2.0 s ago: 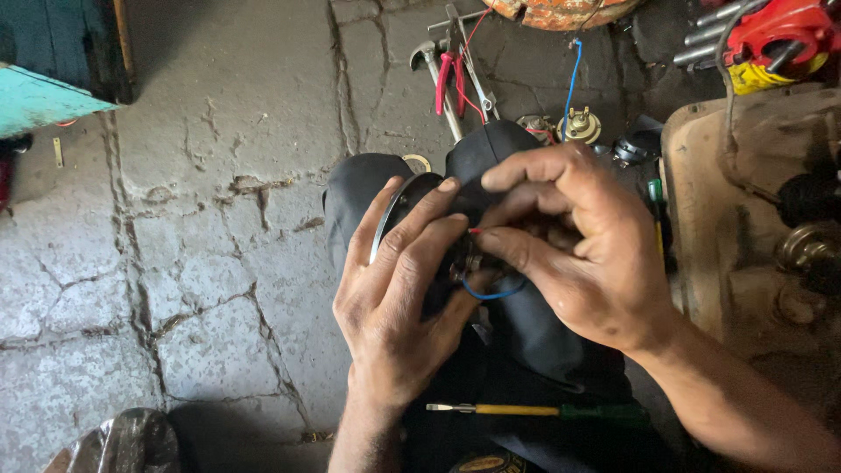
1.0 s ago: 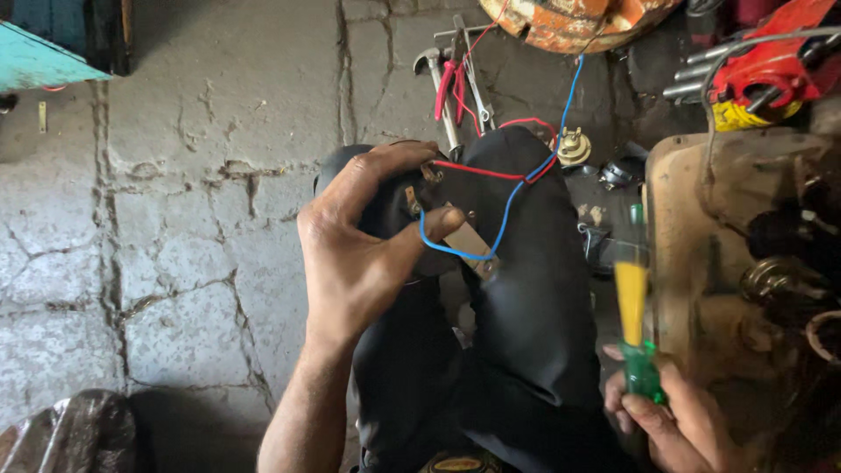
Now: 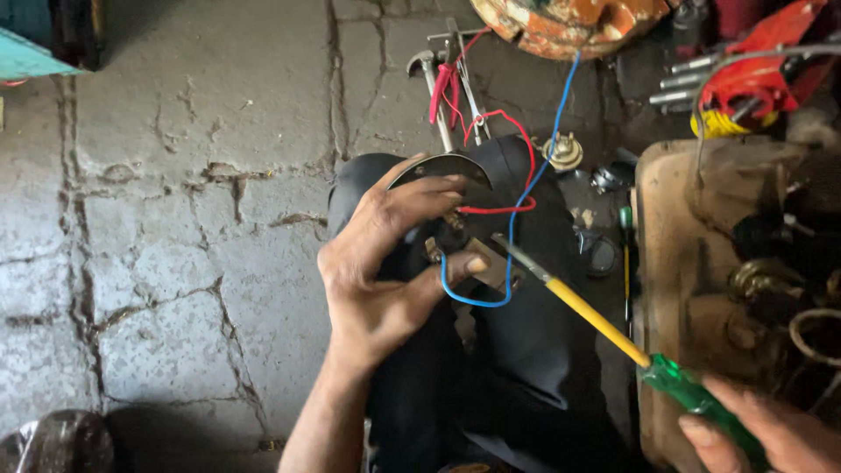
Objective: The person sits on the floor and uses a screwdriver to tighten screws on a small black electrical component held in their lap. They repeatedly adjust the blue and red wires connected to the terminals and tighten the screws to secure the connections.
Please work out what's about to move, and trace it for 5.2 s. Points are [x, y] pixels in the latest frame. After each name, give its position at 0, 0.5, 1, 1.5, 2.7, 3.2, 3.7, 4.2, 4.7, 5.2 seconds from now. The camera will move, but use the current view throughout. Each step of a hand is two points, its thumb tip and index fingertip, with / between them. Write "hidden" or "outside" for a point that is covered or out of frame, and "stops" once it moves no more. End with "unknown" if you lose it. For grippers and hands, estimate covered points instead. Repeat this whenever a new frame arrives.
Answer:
round black electric horn: [440, 223] [442, 237] [444, 239] [446, 241] [448, 243] [443, 241] [448, 244] [453, 248] stops
yellow screwdriver with green handle: [631, 349] [657, 369] [663, 362] [662, 361] [665, 339] [663, 325] [695, 339] [632, 360] [678, 255] [647, 226]
red wire: [530, 155] [532, 173] [534, 177] [534, 178] [534, 181] [532, 178] [540, 178] [546, 165] [552, 173] [551, 204]
blue wire: [530, 188] [533, 201] [535, 204] [534, 205] [535, 205] [533, 201] [540, 204] [555, 193] [569, 185] [555, 191]
left hand: [484, 257]/[452, 200] [504, 283]/[469, 230] [509, 283]/[473, 235] [510, 285]/[477, 240] [511, 283]/[479, 242] [507, 277]/[475, 239] [512, 280]/[476, 242] [514, 282]/[482, 239] [514, 277]/[443, 224] [502, 275]/[433, 216]
right hand: [690, 413]/[700, 383] [740, 434]/[748, 404] [749, 442]/[760, 415] [736, 434]/[749, 397] [741, 400]/[705, 373] [718, 357]/[725, 322] [737, 382]/[739, 344] [540, 253]/[553, 218] [523, 236]/[518, 213] [508, 255]/[502, 227]

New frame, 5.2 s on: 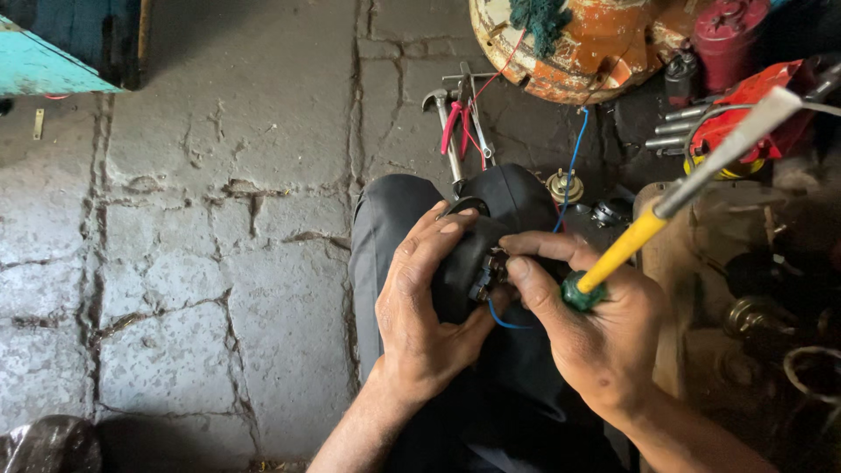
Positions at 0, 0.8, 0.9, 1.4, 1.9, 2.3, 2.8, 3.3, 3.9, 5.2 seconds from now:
yellow screwdriver with green handle: [641, 233] [622, 220] [619, 219] [664, 216] [649, 318] [644, 340] [652, 336] [653, 336] [635, 341] [583, 444]
red wire: [559, 221] [563, 222] [562, 221] [556, 209] [569, 241] stops
blue wire: [562, 210] [568, 210] [566, 208] [572, 211] [563, 229] [566, 225] [564, 228] [566, 228] [565, 230] [566, 221]
left hand: [512, 287]/[455, 226] [505, 279]/[461, 228] [505, 279]/[460, 228] [516, 286]/[465, 228] [510, 290]/[468, 230] [509, 288]/[475, 235] [508, 294]/[480, 241] [511, 295]/[482, 242] [511, 295]/[485, 249] [496, 292]/[465, 245]
right hand: [518, 267]/[513, 242] [514, 270]/[505, 248] [511, 270]/[502, 250] [546, 269]/[535, 247] [650, 416]/[650, 331] [687, 408]/[678, 377] [708, 408]/[684, 358] [705, 427]/[672, 360] [695, 411]/[654, 358] outside/[581, 438]

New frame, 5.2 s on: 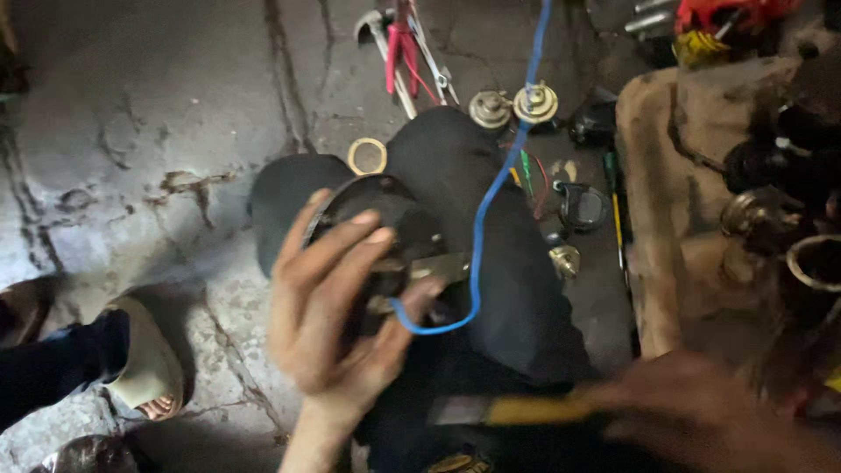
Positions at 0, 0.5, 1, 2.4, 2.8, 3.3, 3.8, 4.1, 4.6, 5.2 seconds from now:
round black electric horn: [377, 250] [351, 269] [349, 269] [417, 267] [440, 268] [443, 267] [445, 269] [429, 262] [441, 262] [453, 271]
yellow screwdriver with green handle: [565, 409] [500, 413] stops
red wire: [541, 173] [541, 173] [532, 176] [507, 185] [516, 187] [518, 190] [518, 189] [507, 184] [518, 190] [525, 194]
blue wire: [499, 181] [484, 188] [482, 195] [513, 191] [532, 191] [534, 188] [535, 188] [517, 180] [530, 181] [543, 192]
left hand: [432, 283]/[376, 240] [392, 302]/[348, 273] [393, 311]/[327, 267] [479, 274]/[409, 261] [497, 273]/[454, 265] [498, 275]/[461, 262] [501, 273]/[457, 263] [490, 266]/[441, 256] [497, 269]/[450, 259] [504, 279]/[468, 269]
right hand: [610, 432]/[570, 389] [578, 279]/[564, 280] [537, 260]/[538, 255] [511, 267]/[502, 244] [524, 273]/[514, 246] [524, 275]/[513, 251] [531, 273]/[520, 250] [521, 270]/[511, 244] [527, 274]/[512, 249] [534, 279]/[519, 257]

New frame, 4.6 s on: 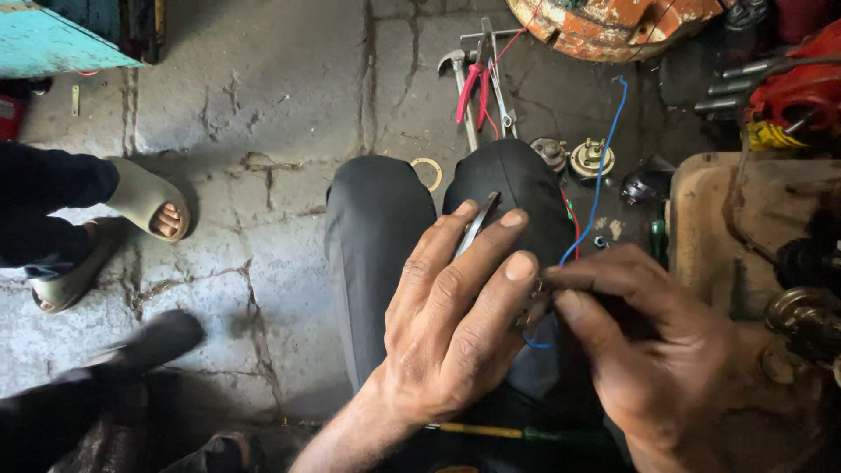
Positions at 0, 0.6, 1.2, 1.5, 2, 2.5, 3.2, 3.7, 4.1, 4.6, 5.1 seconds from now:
round black electric horn: [499, 267] [508, 277] [501, 277] [475, 265] [446, 246] [438, 243] [440, 252] [441, 252] [437, 246] stops
yellow screwdriver with green handle: [509, 432] [509, 432] [509, 432] [509, 432] [502, 426] [536, 448] [656, 332] [655, 329] [654, 335] [654, 332] [651, 311]
red wire: [576, 223] [580, 228] [579, 228] [599, 246] [612, 276] [592, 275] [633, 198] [667, 181] [674, 180] [674, 175] [662, 198]
blue wire: [593, 214] [602, 225] [599, 226] [588, 226] [567, 216] [551, 209] [554, 217] [553, 216] [548, 211] stops
left hand: [543, 288]/[515, 260] [547, 298]/[528, 272] [546, 296]/[520, 269] [527, 288]/[507, 235] [493, 285]/[461, 206] [490, 293]/[444, 199] [486, 289]/[447, 211] [488, 288]/[446, 207] [487, 282]/[444, 203] stops
right hand: [566, 302]/[557, 276] [571, 309]/[562, 285] [569, 311]/[561, 286] [601, 338]/[593, 317] [597, 451]/[568, 420] [599, 468]/[590, 439] [707, 411]/[717, 359] [740, 394]/[746, 375] [716, 412]/[721, 376] [716, 411]/[722, 373] [712, 390]/[706, 342]

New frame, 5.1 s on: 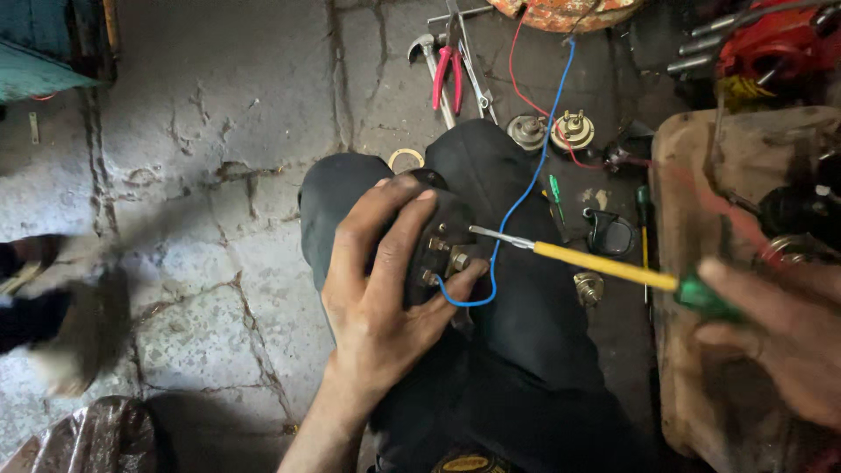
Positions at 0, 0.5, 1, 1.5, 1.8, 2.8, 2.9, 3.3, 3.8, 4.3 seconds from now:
round black electric horn: [423, 235] [433, 243] [430, 245] [424, 240] [432, 234] [441, 225] [445, 226] stops
yellow screwdriver with green handle: [644, 276] [668, 327] [526, 416] stops
red wire: [644, 163] [634, 185] [585, 228] [551, 206] [545, 190] [547, 182] [552, 183] [554, 179] [557, 183] [559, 185]
blue wire: [531, 187] [537, 195] [531, 198] [534, 191] [538, 177] [540, 174] [547, 174] stops
left hand: [479, 263]/[428, 197] [483, 272]/[433, 203] [482, 276]/[432, 206] [478, 268]/[429, 207] [481, 263]/[449, 204] [483, 249]/[476, 190] [485, 251]/[479, 192] [492, 246]/[481, 190] [500, 250]/[486, 194] [497, 255]/[488, 197]
right hand: [710, 346]/[700, 301] [709, 354]/[700, 306] [623, 409]/[564, 358] [526, 276]/[522, 262] [507, 255]/[496, 235] [515, 242]/[507, 230] [518, 242]/[510, 230] [521, 243]/[514, 227] [522, 247]/[515, 233] [528, 251]/[521, 236]

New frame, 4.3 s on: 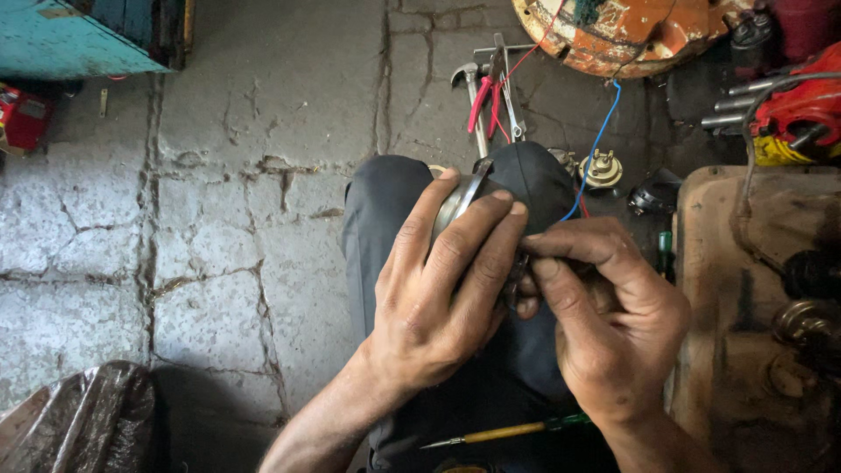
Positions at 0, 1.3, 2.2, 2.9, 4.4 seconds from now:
round black electric horn: [478, 233] [468, 230] [451, 213] [445, 229] [443, 231]
yellow screwdriver with green handle: [528, 428] [528, 428] [614, 391] [642, 320] [644, 308]
red wire: [583, 206] [588, 225] [590, 232] stops
blue wire: [580, 196] [576, 204] [566, 194] [554, 206] [551, 209]
left hand: [517, 264]/[517, 207] [513, 260]/[498, 200] [494, 242]/[456, 175] [500, 262]/[458, 204] [497, 263]/[458, 205]
right hand: [546, 265]/[542, 249] [587, 299]/[582, 281] [672, 424]/[635, 396] [709, 378]/[684, 344] [700, 368]/[700, 324]

